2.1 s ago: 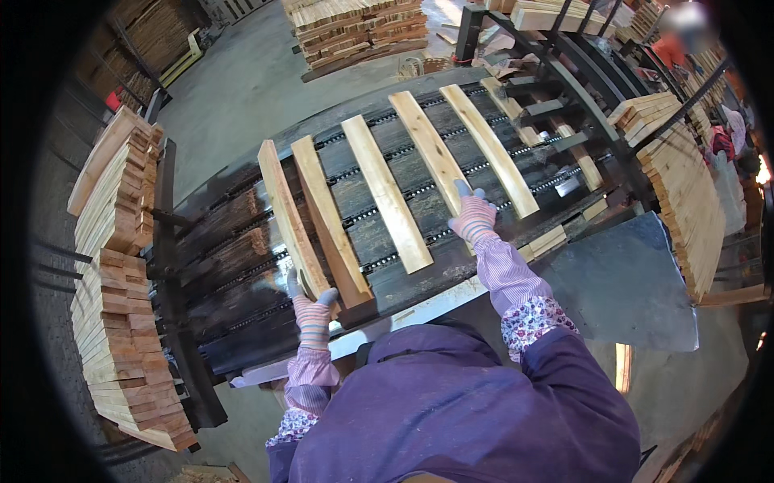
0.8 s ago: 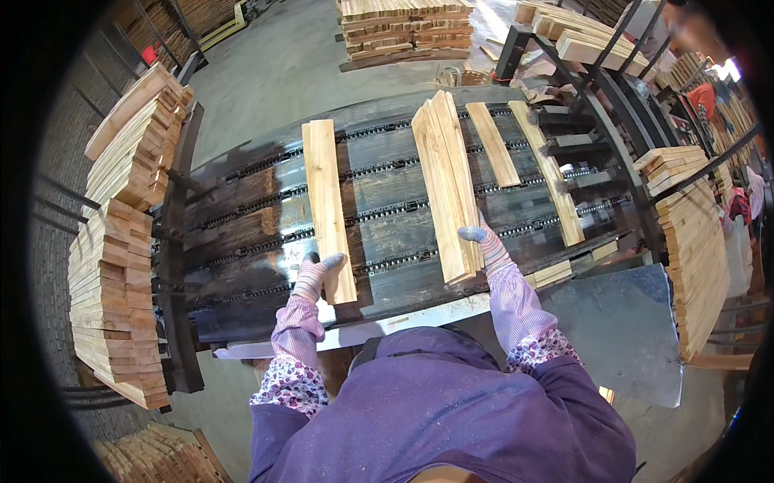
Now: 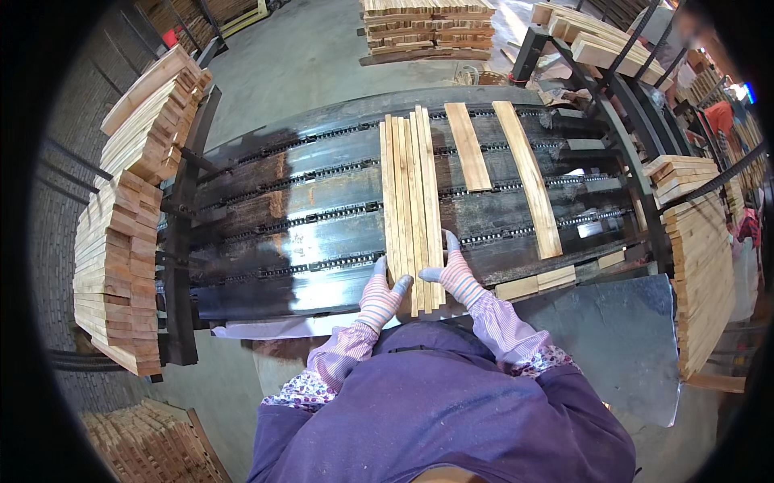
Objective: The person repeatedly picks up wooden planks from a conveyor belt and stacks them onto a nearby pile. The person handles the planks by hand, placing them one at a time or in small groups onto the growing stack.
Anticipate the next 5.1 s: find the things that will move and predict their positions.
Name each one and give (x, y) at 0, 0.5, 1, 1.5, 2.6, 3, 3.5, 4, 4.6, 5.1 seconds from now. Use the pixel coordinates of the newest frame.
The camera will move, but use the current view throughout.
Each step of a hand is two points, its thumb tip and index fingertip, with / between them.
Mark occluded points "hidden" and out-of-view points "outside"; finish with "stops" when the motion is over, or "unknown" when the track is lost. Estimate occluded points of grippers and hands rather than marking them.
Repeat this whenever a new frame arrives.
bundle of wooden planks: (397, 211) (371, 218) (319, 226) (306, 228) (58, 214) (78, 205) (96, 189) stops
bundle of wooden planks: (426, 208) (423, 196) (337, 216) (364, 192) (439, 160) (492, 126) (331, 16) (131, 71) (163, 64) (163, 64)
short wooden plank: (468, 146) (468, 146) (468, 146) (468, 146) (468, 146) (468, 146) (309, 152) (375, 209) (330, 223) (378, 184)
long wooden planks: (530, 178) (530, 178) (530, 178) (530, 178) (530, 178) (530, 178) (530, 178) (313, 139) (265, 164) (434, 94)
single wooden plank: hidden hidden hidden hidden hidden hidden hidden hidden (201, 37) (662, 108)
left hand: (407, 276)/(385, 255) (363, 279)/(361, 257) (316, 263)/(325, 252) (307, 280)/(300, 260) (82, 228)/(74, 232) (88, 158)/(89, 176) (339, 192)/(314, 175) (379, 252)/(354, 233) (328, 243)/(339, 234) (362, 220)/(374, 214)
right hand: (418, 274)/(440, 229) (419, 271)/(435, 223) (321, 291)/(353, 232) (400, 266)/(383, 226) (487, 239)/(454, 208) (527, 241)/(508, 186) (384, 87)/(393, 34) (162, 59)/(152, 41) (212, 35)/(209, 15) (628, 138)/(643, 124)

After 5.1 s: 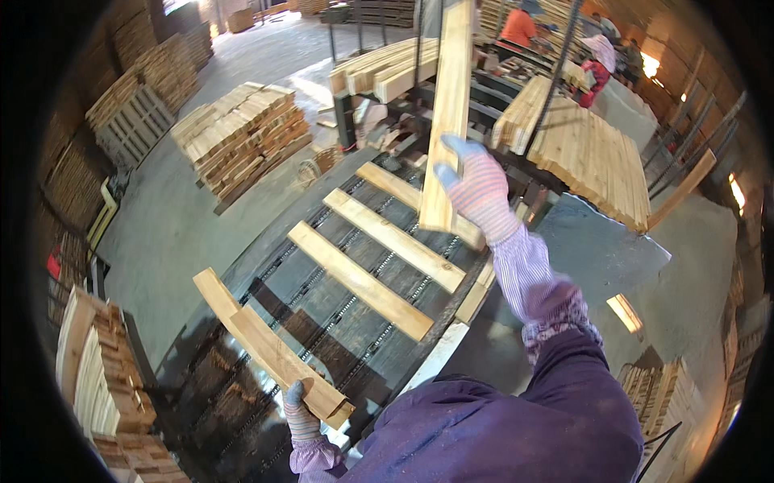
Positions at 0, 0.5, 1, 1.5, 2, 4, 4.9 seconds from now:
short wooden plank: (284, 360) (350, 301) (372, 291) (376, 280) (372, 304) (266, 282) (77, 350)
long wooden planks: (252, 338) (368, 226) (378, 246) (321, 334) (311, 348) (260, 385) (245, 364)
single wooden plank: (449, 115) (519, 121) (526, 101) hidden hidden hidden hidden
pale wooden plank: (393, 239) (393, 239) (393, 239) (393, 239) (347, 297) (214, 289) (69, 336)
left hand: (297, 383)/(304, 367) (361, 324)/(352, 318) (384, 313)/(366, 308) (330, 361)/(328, 355) (317, 352)/(338, 348) (350, 384)/(314, 377) (363, 391)/(319, 381)
right hand: (440, 163)/(446, 136) (510, 101)/(512, 94) (394, 310)/(388, 298) (407, 314)/(395, 284) (388, 335)/(373, 311) (286, 323)/(278, 297) (87, 304)/(71, 278)

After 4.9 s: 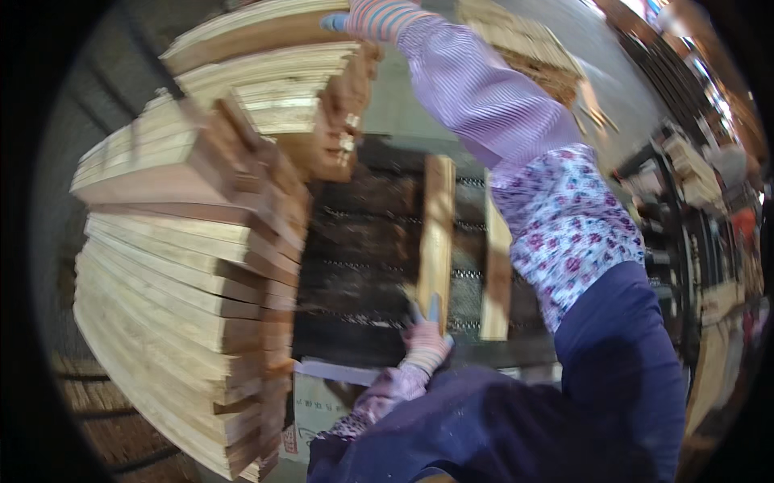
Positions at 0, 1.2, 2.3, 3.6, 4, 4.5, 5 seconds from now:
long wooden planks: (435, 235) (438, 232) (520, 267) (543, 275) (517, 272) (497, 273) (479, 272)
bundle of mixed-length planks: hidden (522, 256) (574, 272) (558, 273) (566, 269) (602, 263) (582, 255)
left hand: (451, 336)/(430, 295) (436, 300)/(407, 256) (512, 326)/(507, 306) (547, 335)/(532, 302) (503, 310)/(509, 309) (501, 331)/(487, 316) (490, 335)/(471, 315)
right hand: (332, 23)/outside (530, 297)/(529, 280) (569, 345)/(559, 310) (545, 332)/(564, 305) (556, 321)/(573, 290) (596, 307)/(612, 278) (566, 308)/(595, 270)

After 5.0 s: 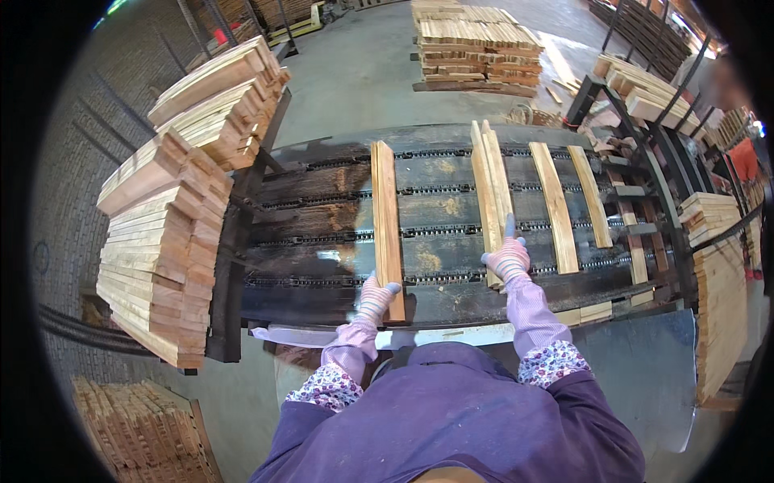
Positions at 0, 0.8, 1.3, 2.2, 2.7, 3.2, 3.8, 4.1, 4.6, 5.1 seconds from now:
long wooden planks: (387, 229) (165, 155) (69, 245) (124, 339) (119, 322) hidden hidden hidden hidden hidden
bundle of mixed-length planks: (492, 199) (528, 173) (491, 126) (236, 29) (196, 81) (212, 76) hidden hidden hidden hidden
knotty wooden planks: hidden (415, 240) (415, 240) (415, 240) (415, 240) (416, 207) (405, 207) (452, 211) (497, 225) (465, 222)
small bundle of wooden planks: hidden hidden hidden hidden hidden (479, 196) (488, 203) (550, 229) (531, 219) (535, 230)
left hand: (402, 286)/(389, 271) (228, 255)/(170, 220) (85, 263)/(71, 248) (141, 368)/(136, 355) (311, 298)/(302, 274) (431, 286)/(409, 256) (395, 271)/(403, 243) (431, 286)/(443, 257) (484, 284)/(479, 255) (471, 308)/(446, 273)
right hand: (488, 258)/(519, 215) (478, 257)/(488, 226) (509, 249)/(520, 209) (306, 97)/(314, 47) (229, 80)/(238, 46) (506, 216)/(513, 194) (507, 244)/(495, 223) (550, 293)/(568, 263) (533, 272)/(540, 249) (539, 304)/(554, 258)

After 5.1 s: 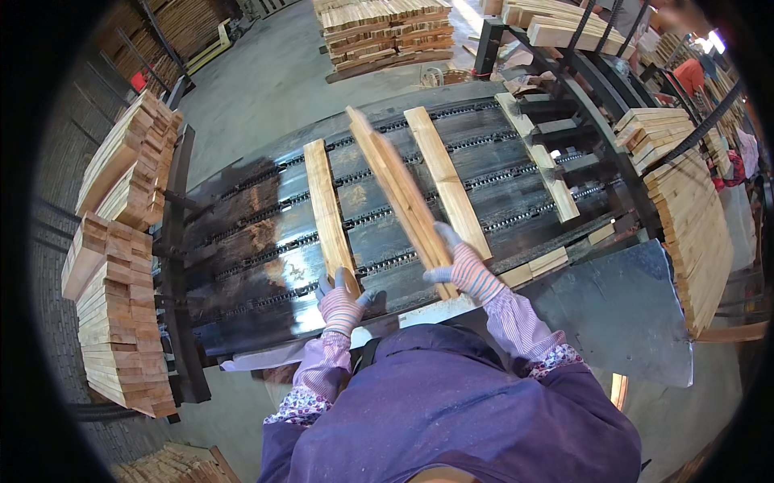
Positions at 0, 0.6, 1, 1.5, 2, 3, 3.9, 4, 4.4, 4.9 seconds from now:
knotty wooden planks: (330, 217) (305, 225) (371, 218) (344, 226) (323, 232) (89, 402) (99, 413) (97, 409) (94, 405) hidden
small bundle of wooden planks: (405, 203) (411, 180) (397, 205) (392, 205) (500, 89) (418, 103) (66, 143) (59, 161) (91, 143) (102, 145)
long pale wooden plank: (538, 155) (538, 155) (538, 155) (538, 155) (538, 155) (538, 155) (538, 155) (538, 155) (538, 155) (321, 212)
left hand: (372, 294)/(340, 267) (316, 299)/(330, 264) (378, 273)/(382, 254) (369, 277)/(359, 263) (361, 292)/(338, 278) (121, 400)/(111, 407) (160, 413)/(128, 427) (157, 412)/(130, 426) (186, 391)/(181, 370) (382, 303)/(355, 268)
right hand: (424, 277)/(436, 225) (418, 243)/(436, 195) (397, 267)/(405, 225) (420, 257)/(405, 235) (479, 198)/(488, 164) (469, 176)/(467, 160) (126, 124)/(120, 92) (103, 138)/(97, 114) (115, 107)/(138, 79) (161, 48)/(174, 54)

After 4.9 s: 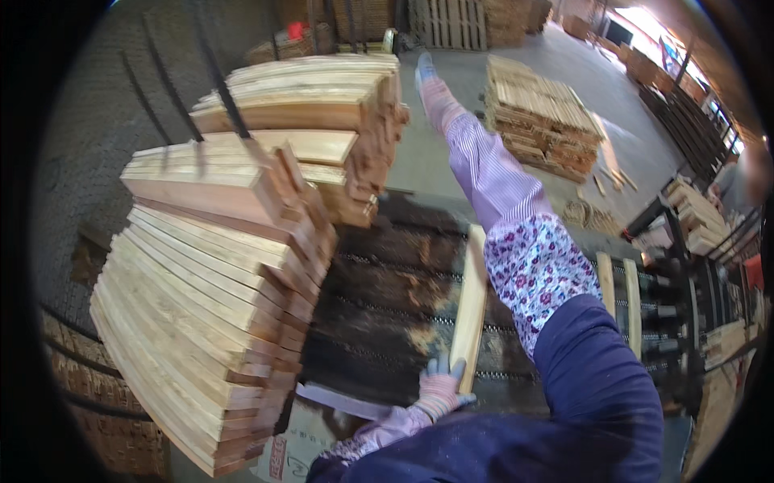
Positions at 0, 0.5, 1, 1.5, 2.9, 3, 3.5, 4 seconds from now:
long pale wooden plank: (469, 308) (446, 299) (460, 304) (526, 326) (552, 332) (559, 337) (577, 338) (556, 343)
short wooden plank: hidden hidden (572, 320) (554, 309) (532, 337) (540, 342) (553, 351) (532, 350)
left hand: (471, 399)/(462, 361) (443, 383)/(431, 341) (435, 389)/(454, 355) (480, 400)/(493, 369) (531, 386)/(523, 373) (531, 393)/(525, 378) (556, 402)/(538, 380) (535, 413)/(516, 378)
right hand: (416, 49)/(411, 61) (437, 67)/(433, 73) (575, 380)/(585, 369) (535, 369)/(554, 350) (525, 388)/(524, 370) (532, 380)/(526, 363) (548, 372)/(555, 353) (523, 388)/(535, 356)

